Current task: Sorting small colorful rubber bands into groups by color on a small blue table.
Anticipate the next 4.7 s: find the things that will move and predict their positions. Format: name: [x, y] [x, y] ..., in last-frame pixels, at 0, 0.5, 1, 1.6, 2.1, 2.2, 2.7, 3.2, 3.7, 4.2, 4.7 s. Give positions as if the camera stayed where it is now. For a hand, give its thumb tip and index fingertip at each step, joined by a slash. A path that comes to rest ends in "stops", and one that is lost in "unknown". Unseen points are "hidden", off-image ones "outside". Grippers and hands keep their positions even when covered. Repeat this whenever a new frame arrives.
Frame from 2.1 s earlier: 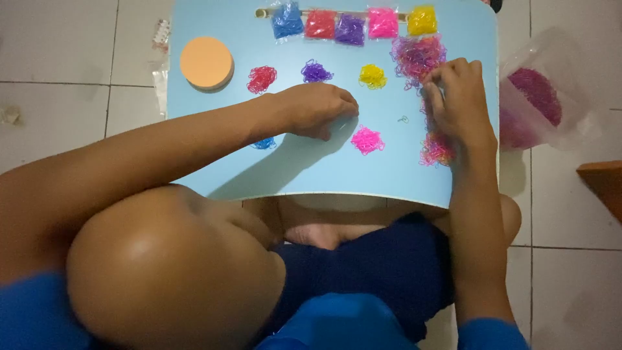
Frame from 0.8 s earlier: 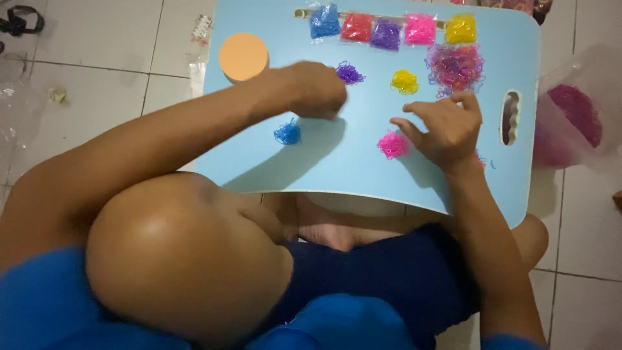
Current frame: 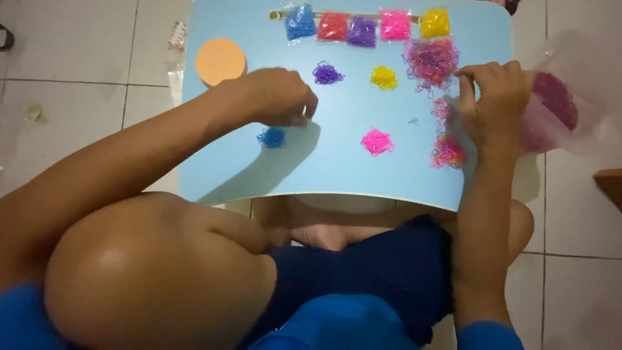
small red rubber band: hidden hidden hidden hidden hidden hidden hidden [431, 124] [396, 112] [370, 118] [289, 68]
left hand: [299, 120]/[303, 116] [297, 92]/[304, 90] [295, 92]/[294, 95] [280, 96]/[298, 102] [304, 130]/[301, 127] [304, 131]/[302, 127] [302, 133]/[304, 128] [304, 133]/[309, 126] [346, 115]/[355, 102] [366, 119]/[363, 122] [278, 62]/[276, 59]
right hand: [463, 76]/[459, 72] [453, 90]/[451, 84] [448, 88]/[453, 83] [448, 85]/[456, 81] [479, 111]/[460, 94] [463, 112]/[458, 97] [437, 115]/[442, 112] [432, 113]/[441, 117] [403, 104]/[401, 111] [377, 115]/[373, 122] [450, 78]/[451, 71]

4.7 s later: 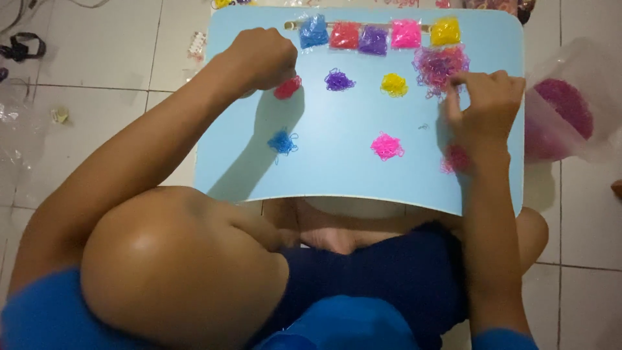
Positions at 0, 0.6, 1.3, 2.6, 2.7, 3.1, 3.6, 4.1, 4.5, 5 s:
left hand: [284, 71]/[282, 68] [294, 83]/[293, 76] [296, 86]/[296, 77] [293, 90]/[295, 80] [294, 92]/[295, 81] [293, 91]/[294, 81] [292, 90]/[292, 83] [291, 92]/[291, 85] [290, 93]/[289, 85] [299, 110]/[302, 104]
right hand: [453, 82]/[454, 76] [452, 110]/[452, 98] [460, 116]/[468, 104] [458, 122]/[460, 110] [460, 121]/[460, 109] [456, 123]/[460, 108] [459, 119]/[461, 108] [464, 111]/[464, 101] [453, 169]/[469, 143] [474, 149]/[475, 135]

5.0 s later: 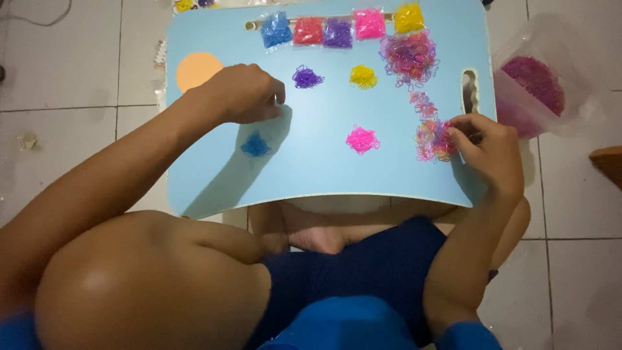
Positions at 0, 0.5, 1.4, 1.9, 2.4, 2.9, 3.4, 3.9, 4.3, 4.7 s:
small purple rubber band: hidden hidden hidden [401, 84] [400, 80] [363, 111] [307, 66] hidden hidden hidden
left hand: [273, 109]/[275, 102] [270, 123]/[271, 116] [271, 126]/[272, 115] [270, 124]/[273, 115] [314, 104]/[321, 89] [356, 107]/[362, 106] [300, 61]/[302, 60] [302, 75]/[304, 71] [315, 126]/[317, 120] [308, 138]/[315, 132]
right hand: [451, 135]/[452, 120] [446, 140]/[449, 126] [412, 86]/[407, 75] [411, 83]/[410, 76] [404, 84]/[404, 78] [370, 111]/[366, 111] [415, 79]/[417, 60] [447, 79]/[440, 70] [444, 95]/[441, 85] [416, 102]/[414, 96]

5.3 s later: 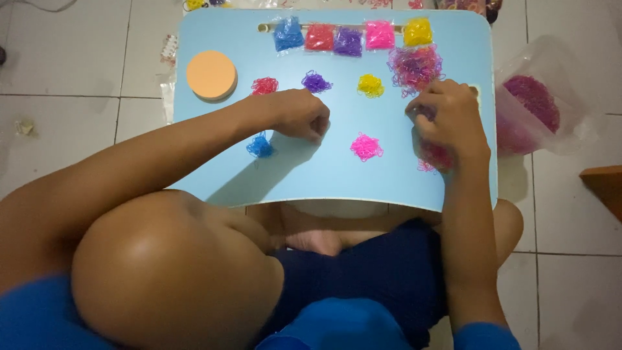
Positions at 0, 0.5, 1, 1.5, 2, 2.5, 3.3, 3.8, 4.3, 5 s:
small yellow rubber band: hidden [401, 110] [384, 93] hidden hidden hidden hidden hidden hidden hidden
left hand: [315, 139]/[320, 133] [316, 139]/[319, 133] [315, 141]/[317, 135] [318, 142]/[317, 136] [319, 143]/[323, 137] [306, 154]/[318, 141] [291, 158]/[314, 148] [290, 159]/[311, 145] [289, 160]/[311, 147] [294, 159]/[313, 148]
right hand: [418, 115]/[410, 111] [409, 109]/[406, 106] [392, 98]/[387, 95] [383, 94]/[378, 92] [383, 101]/[381, 88] [406, 89]/[399, 83] [464, 158]/[467, 147] [458, 178]/[465, 157] [453, 160]/[458, 149] [456, 151]/[453, 153]

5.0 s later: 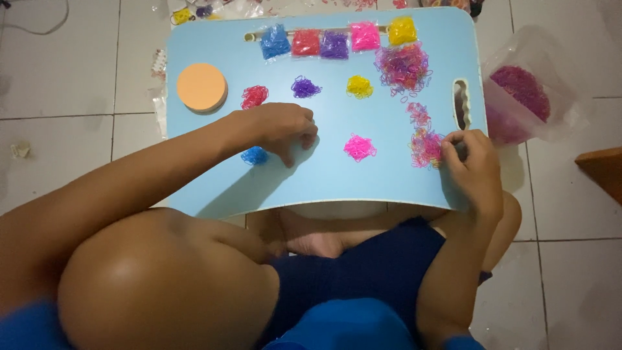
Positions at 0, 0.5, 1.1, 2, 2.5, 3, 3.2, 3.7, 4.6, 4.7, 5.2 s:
small pink rubber band: [443, 142] [362, 139] [350, 138] hidden hidden hidden hidden hidden hidden hidden hidden
left hand: [287, 160]/[306, 148] [355, 137]/[358, 132] [340, 139]/[344, 137] [334, 137]/[339, 130] [240, 93]/[234, 62] [237, 129]/[227, 111] [238, 131]/[232, 114] [246, 134]/[242, 120] [269, 148]/[266, 144] [274, 158]/[268, 136] [258, 182]/[258, 131]
right hand: [448, 142]/[446, 144] [365, 139]/[364, 141] [436, 142]/[438, 133] [418, 123]/[418, 115] [408, 119]/[407, 118] [408, 116]/[407, 113] [414, 119]/[412, 117] [407, 120]/[404, 124] [284, 148]/[281, 145] stops

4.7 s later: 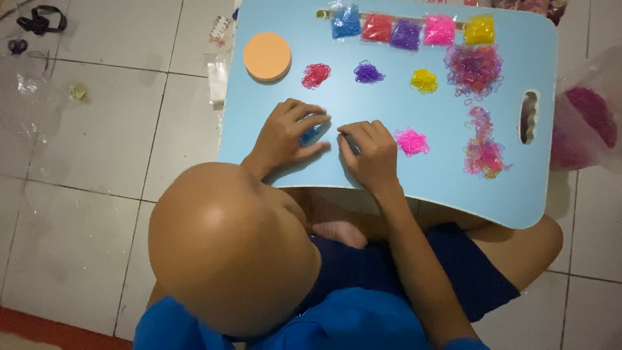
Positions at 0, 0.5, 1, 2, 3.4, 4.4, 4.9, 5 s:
left hand: [332, 142]/[328, 120] [314, 163]/[321, 113] [323, 137]/[321, 124] [308, 120]/[305, 100] stops
right hand: [341, 135]/[340, 131] [338, 137]/[338, 133] [338, 137]/[339, 134] [511, 155]/[516, 146] [489, 162]/[488, 162] [478, 156]/[481, 159] stops

